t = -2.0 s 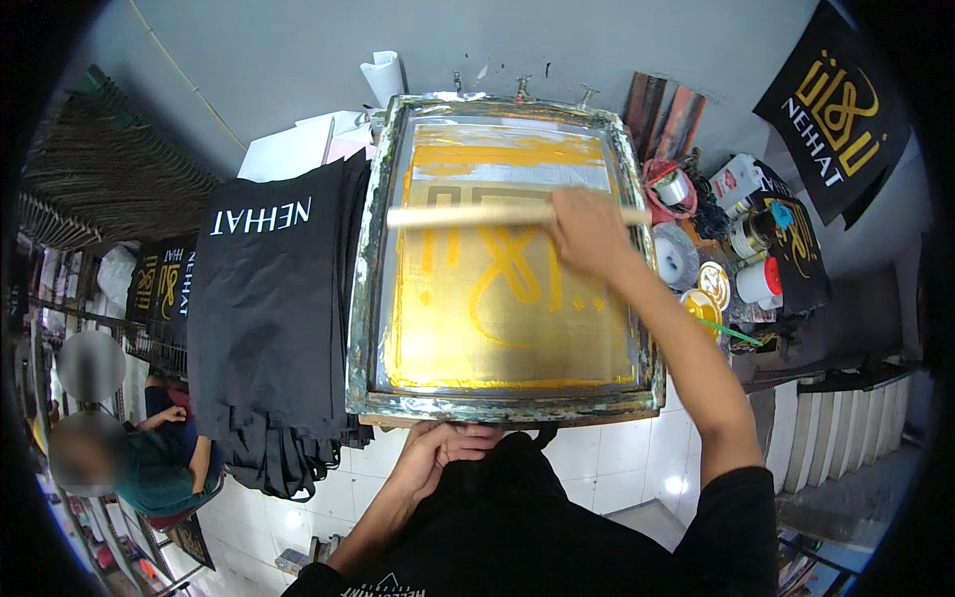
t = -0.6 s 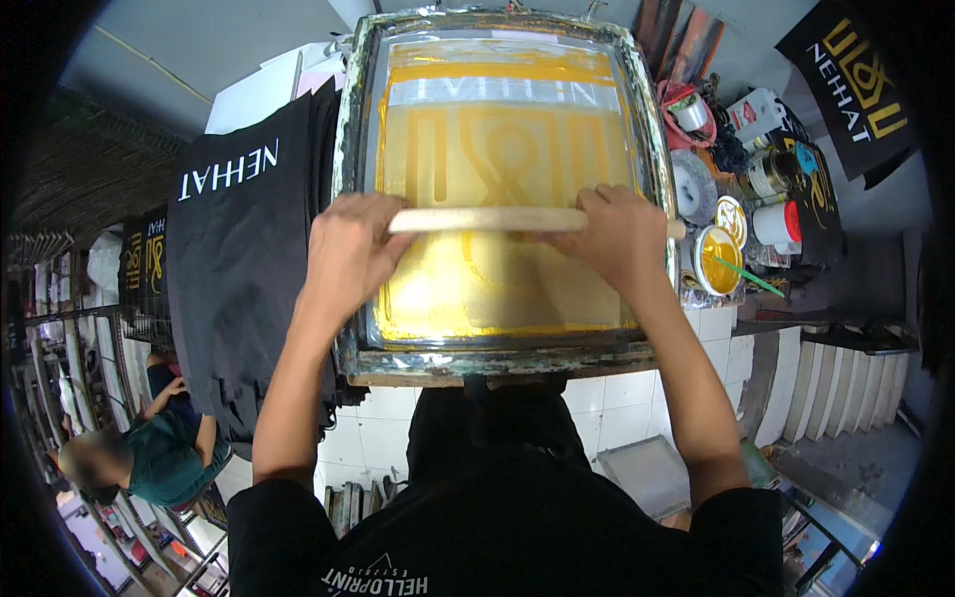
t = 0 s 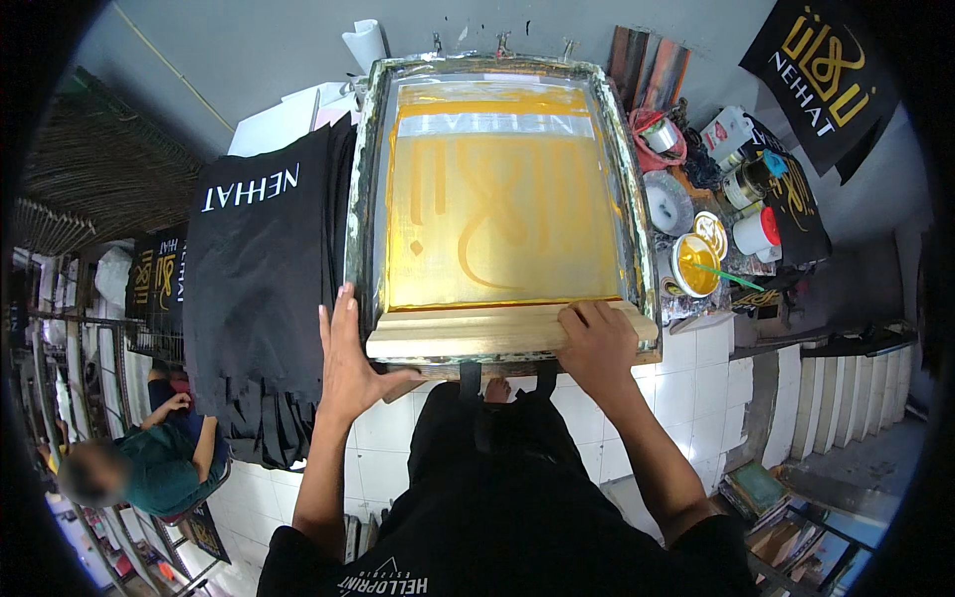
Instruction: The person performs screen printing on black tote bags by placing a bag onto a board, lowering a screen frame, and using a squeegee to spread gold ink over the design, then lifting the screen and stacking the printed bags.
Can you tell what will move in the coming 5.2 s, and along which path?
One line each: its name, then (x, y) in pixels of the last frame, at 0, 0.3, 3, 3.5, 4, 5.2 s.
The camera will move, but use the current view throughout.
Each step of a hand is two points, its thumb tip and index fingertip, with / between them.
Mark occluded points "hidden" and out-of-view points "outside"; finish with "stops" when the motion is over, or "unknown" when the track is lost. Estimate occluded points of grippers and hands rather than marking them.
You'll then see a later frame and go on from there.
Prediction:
wooden squeegee: (510, 330) (501, 301) hidden hidden hidden (504, 304)
screen printing frame: (501, 206) (502, 181) hidden hidden hidden (496, 202)
black tote bag: (257, 276) (257, 276) (506, 230) (508, 226) (517, 216) hidden
left hand: (416, 367)/(358, 291) (382, 366)/(242, 302) (599, 155)/(552, 97) (600, 149)/(549, 95) (606, 108)/(557, 70) (461, 378)/(472, 369)
right hand: (564, 334)/(567, 321) (613, 301)/(609, 279) unknown

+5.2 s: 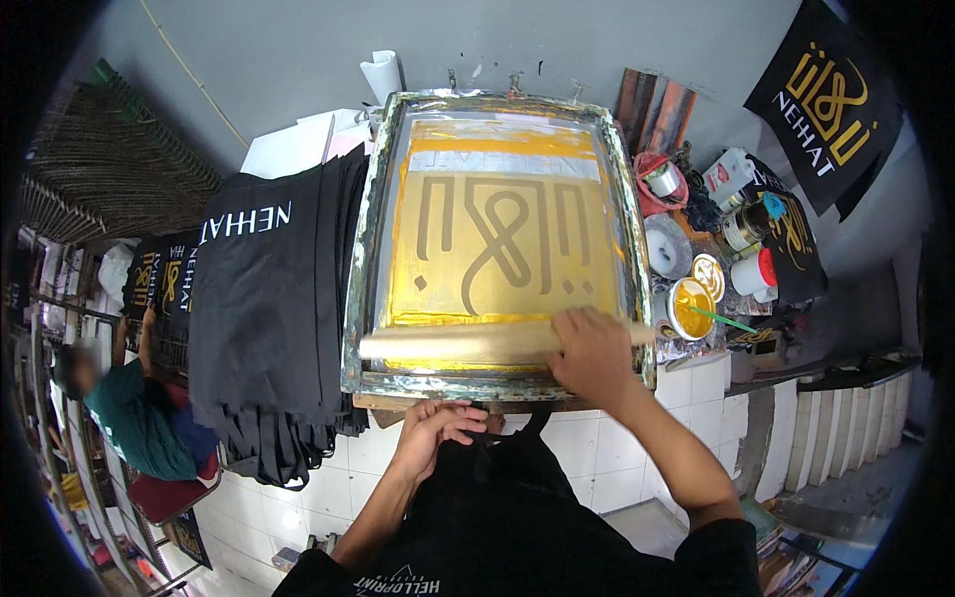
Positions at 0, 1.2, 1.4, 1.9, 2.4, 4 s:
wooden squeegee: (504, 345) (506, 190) (507, 240) (503, 368) (489, 268) hidden
screen printing frame: (501, 242) (501, 252) (501, 252) (501, 252) (508, 183) hidden
left hand: (458, 412)/(470, 404) (431, 195)/(427, 177) (426, 247)/(420, 227) (415, 391)/(405, 343) (350, 347)/(175, 277) (309, 304)/(298, 301)
right hand: (552, 351)/(560, 329) (524, 209)/(560, 192) (526, 259)/(564, 242) (551, 380)/(562, 360) (640, 276)/(653, 246) unknown

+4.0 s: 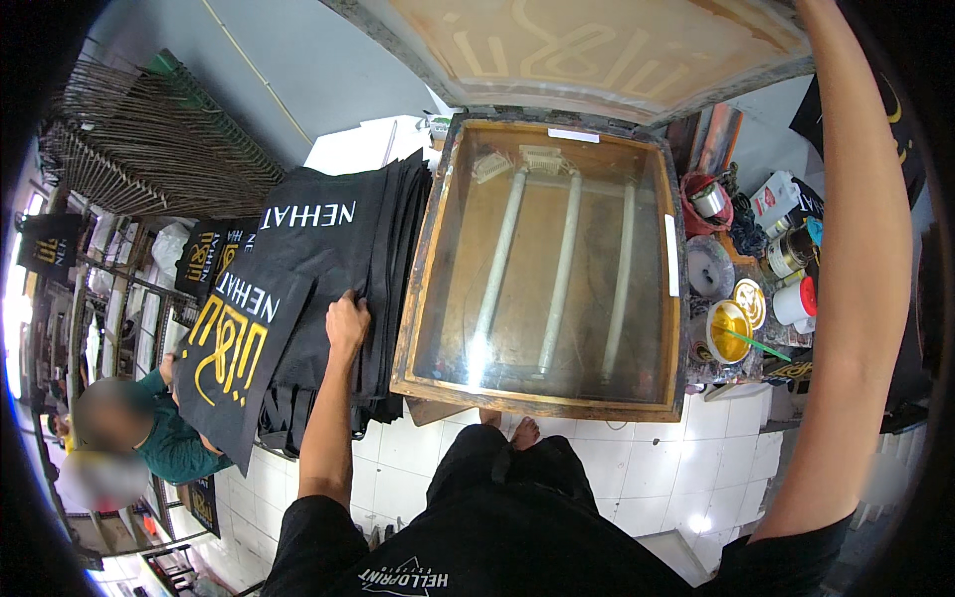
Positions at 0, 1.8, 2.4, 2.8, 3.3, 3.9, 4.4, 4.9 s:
wooden squeegee: hidden hidden hidden (565, 275) (551, 340) (556, 223) (549, 131) (555, 124)
screen printing frame: hidden hidden hidden (555, 220) (549, 248) (549, 253) (547, 254) (547, 246)
black tote bag: (328, 284) (550, 279) (563, 269) (576, 396) hidden hidden hidden hidden
left hand: (359, 294)/(349, 291) (650, 209)/(608, 151) (652, 171)/(608, 125) (459, 366)/(479, 370) (479, 399)/(492, 396) (478, 409)/(495, 405) (460, 401)/(488, 417) (452, 346)/(475, 362)

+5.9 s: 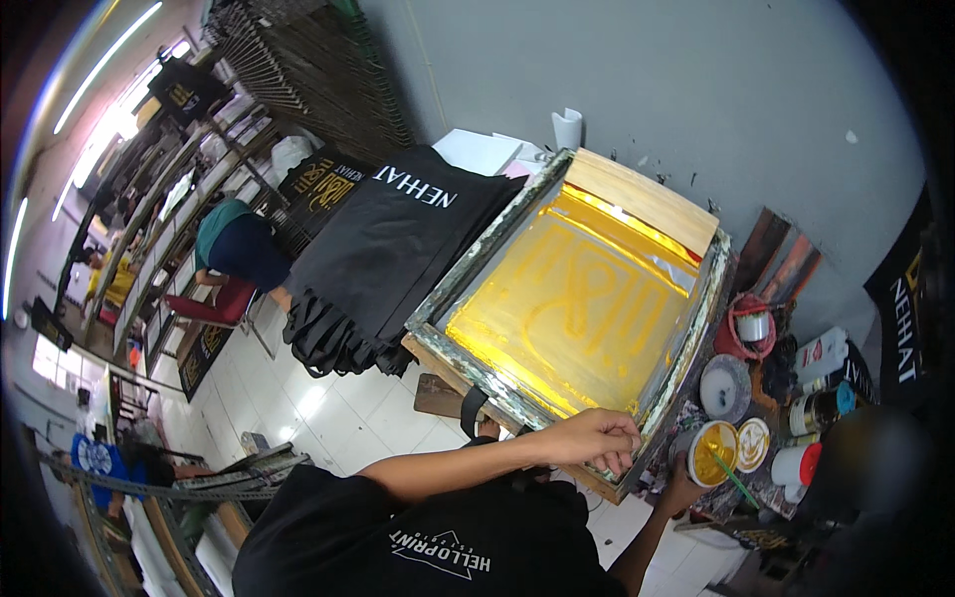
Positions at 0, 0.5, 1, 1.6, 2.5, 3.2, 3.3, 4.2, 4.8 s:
white tub of gold ink: (710, 454) (688, 418) (532, 347) (520, 310) (578, 261) (532, 252) (553, 261) (549, 249) (473, 224)
green spatula: (736, 481) (753, 411) (569, 330) (570, 323) (718, 297) (629, 273) (645, 279) (631, 280) (565, 233)
left hand: (633, 448)/(640, 446) (641, 469)/(687, 352) (502, 393)/(529, 293) (487, 340)/(517, 262) (558, 288)/(563, 215) (519, 280)/(518, 212) (533, 289)/(534, 220) (535, 284)/(524, 208) (477, 260)/(447, 192)
right hand: (686, 455)/(719, 463) (643, 490)/(703, 432) (570, 342)/(588, 318) (609, 323)/(600, 329) (741, 314)/(732, 311) (630, 300)/(636, 288) (649, 309)/(656, 296) (686, 316)/(674, 307) (549, 275)/(551, 262)

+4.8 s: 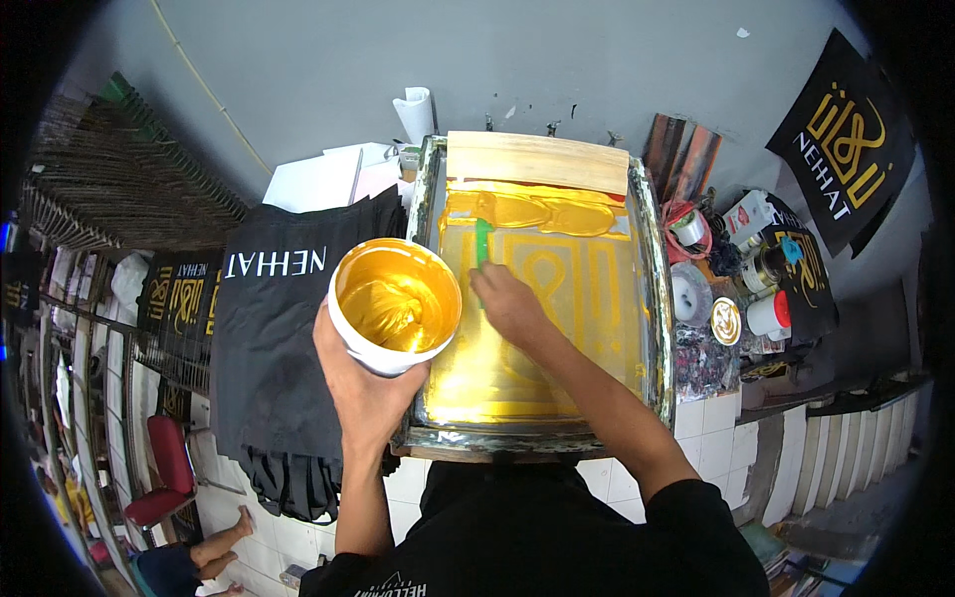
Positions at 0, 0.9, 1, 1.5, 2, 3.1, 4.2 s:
wooden squeegee: (537, 163) (537, 163) (537, 163) (537, 163) (522, 163) (530, 209) (536, 416)
white tub of gold ink: (394, 304) (540, 311) (583, 326) (728, 358) (693, 361) (709, 351) (709, 351)
green spatula: (482, 243) (655, 302) (655, 313) (776, 362) (739, 366) stops
left hand: (432, 349)/(347, 289) (540, 360)/(515, 282) (578, 377)/(554, 288) (677, 345)/(683, 264) (450, 149)/(456, 128) (463, 210)/(455, 196) (437, 436)/(435, 398)
right hand: (485, 294)/(479, 279) (717, 293)/(708, 288) (697, 308)/(690, 291) (703, 390)/(734, 360) (670, 379)/(700, 364) (570, 230)/(603, 218) (595, 418)/(609, 404)

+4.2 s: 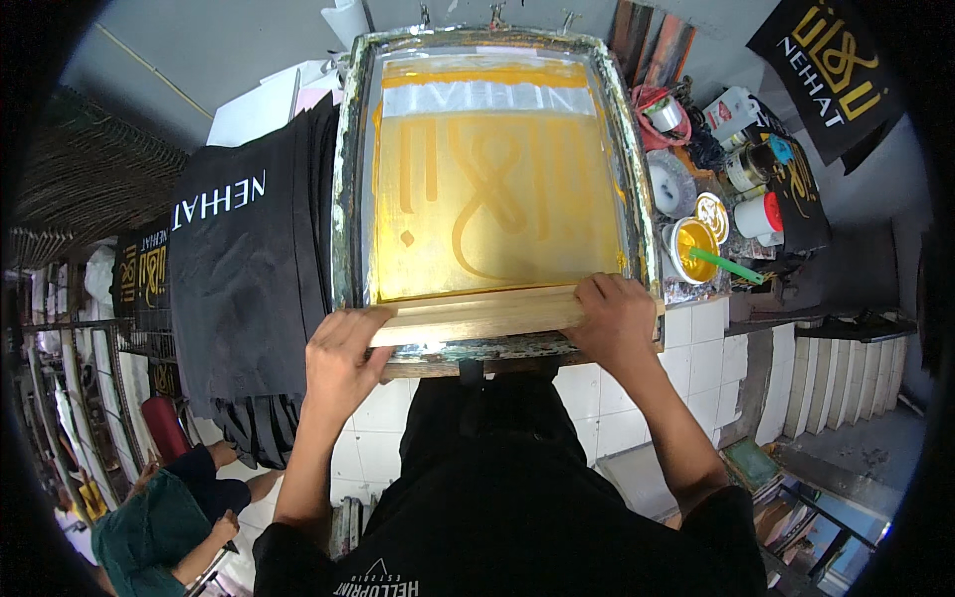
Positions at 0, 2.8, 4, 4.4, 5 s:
wooden squeegee: (500, 316) hidden hidden outside (519, 303)
screen printing frame: (495, 197) hidden hidden outside (491, 181)
black tote bag: (243, 272) (484, 223) (497, 204) (591, 192) hidden
left hand: (390, 350)/(380, 304) (631, 266)/(612, 225) (599, 126)/(546, 67) (505, 70)/(509, 44) (449, 365)/(463, 363)

